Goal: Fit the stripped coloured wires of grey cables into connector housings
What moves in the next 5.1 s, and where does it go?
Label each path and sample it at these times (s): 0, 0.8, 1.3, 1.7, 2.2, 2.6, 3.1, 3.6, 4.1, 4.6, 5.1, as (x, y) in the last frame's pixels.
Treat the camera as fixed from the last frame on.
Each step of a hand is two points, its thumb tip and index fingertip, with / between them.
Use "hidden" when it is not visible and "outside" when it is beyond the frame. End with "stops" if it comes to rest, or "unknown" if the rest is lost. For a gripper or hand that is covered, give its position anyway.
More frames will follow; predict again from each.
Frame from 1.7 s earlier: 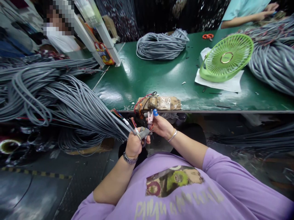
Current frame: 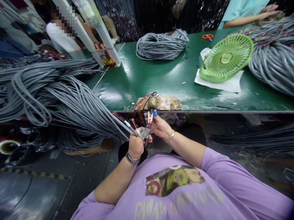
right hand: (152, 108)/(148, 116) (154, 112)/(150, 116) (153, 110)/(148, 116) (155, 109)/(148, 116) (153, 111)/(147, 117) (152, 109)/(148, 116) (152, 127)/(149, 130) (149, 130)/(152, 131) (148, 128)/(152, 131) (156, 113)/(151, 121) (153, 108)/(148, 116)

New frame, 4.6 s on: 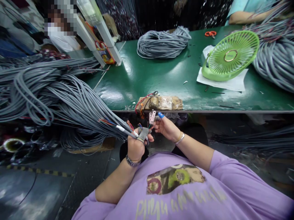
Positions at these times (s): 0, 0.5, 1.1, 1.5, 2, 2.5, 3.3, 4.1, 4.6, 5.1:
left hand: (147, 128)/(149, 131) (151, 128)/(152, 133) (147, 129)/(149, 132) (149, 127)/(150, 132) (150, 126)/(151, 133) (149, 127)/(150, 133) (148, 133)/(149, 140) (150, 129)/(151, 132) (148, 130)/(150, 135) (156, 137)/(154, 143)
right hand: (157, 113)/(153, 121) (154, 108)/(149, 116) (153, 109)/(148, 117) (153, 110)/(149, 116) (153, 110)/(148, 115) (155, 110)/(149, 116) (153, 122)/(151, 128) (154, 107)/(148, 116) (158, 109)/(150, 119) (150, 131)/(152, 131)

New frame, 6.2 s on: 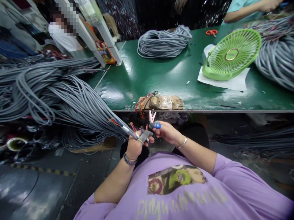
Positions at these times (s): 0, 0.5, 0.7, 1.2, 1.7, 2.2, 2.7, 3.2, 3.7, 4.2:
left hand: (148, 132)/(150, 135) (148, 132)/(150, 137) (148, 131)/(149, 135) (152, 133)/(151, 140) (153, 134)/(152, 140) (149, 133)/(151, 138) (155, 126)/(157, 132) (154, 126)/(156, 132) (154, 127)/(155, 133) (153, 127)/(153, 131)
right hand: (153, 126)/(154, 128) (150, 130)/(152, 130) (152, 129)/(154, 130) (148, 130)/(151, 131) (150, 131)/(152, 132) (155, 119)/(156, 122) (157, 109)/(151, 119) (156, 106)/(149, 115) stops

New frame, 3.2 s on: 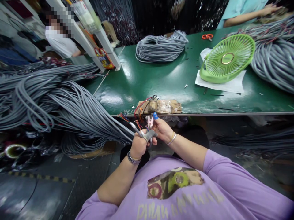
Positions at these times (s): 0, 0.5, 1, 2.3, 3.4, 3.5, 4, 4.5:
left hand: (153, 131)/(155, 136) (153, 132)/(154, 137) (152, 132)/(153, 136) (150, 138)/(152, 144) (150, 137)/(152, 142) (150, 135)/(152, 140) stops
right hand: (154, 110)/(148, 120) (154, 110)/(148, 119) (154, 111)/(148, 119) (154, 116)/(150, 124) (155, 113)/(148, 121) (153, 113)/(147, 121) (153, 112)/(147, 121) (157, 111)/(147, 121)

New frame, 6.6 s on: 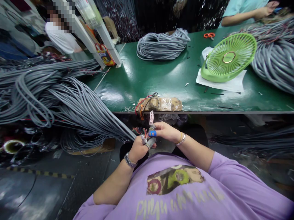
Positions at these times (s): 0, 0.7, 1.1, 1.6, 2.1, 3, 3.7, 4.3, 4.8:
bundle of grey cables: (95, 113) (94, 112) (95, 112) (96, 111) (96, 111) (94, 113) (94, 113) (90, 118) (91, 120)
left hand: (155, 140)/(155, 144) (154, 137)/(153, 141) (148, 132)/(150, 136) (149, 132)/(151, 136) (152, 128)/(154, 133) (149, 130)/(150, 134) (149, 129)/(151, 134) (148, 141)/(151, 133) (153, 146)/(153, 146)
right hand: (149, 134)/(151, 135) (150, 132)/(152, 133) (152, 129)/(153, 129) (155, 119)/(154, 122) (155, 111)/(150, 120) (152, 113)/(148, 119) (157, 109)/(149, 118) (154, 135)/(154, 133) (150, 144)/(149, 140)

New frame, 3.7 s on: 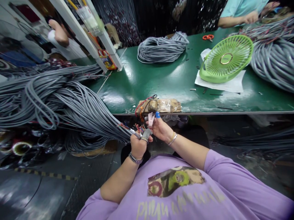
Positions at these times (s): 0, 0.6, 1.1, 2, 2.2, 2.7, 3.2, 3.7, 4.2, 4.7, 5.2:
bundle of grey cables: (96, 115) (92, 120) (92, 122) (86, 122) (87, 120) (87, 119) stops
left hand: (149, 130)/(150, 135) (147, 142)/(150, 134) (152, 147)/(152, 147) (147, 146)/(146, 149) (148, 143)/(146, 145) (143, 136)/(144, 141) (147, 138)/(148, 143) (147, 139)/(149, 143) (145, 139)/(146, 144) (147, 140)/(148, 146) (147, 141)/(148, 147)
right hand: (156, 111)/(149, 119) (153, 135)/(153, 134) (149, 145)/(148, 141) (143, 141)/(148, 139) (144, 139)/(149, 137) (146, 135)/(149, 136) (150, 130)/(150, 133) (148, 139)/(151, 138) (147, 138)/(148, 136) (153, 127)/(156, 128) (148, 139)/(149, 138)

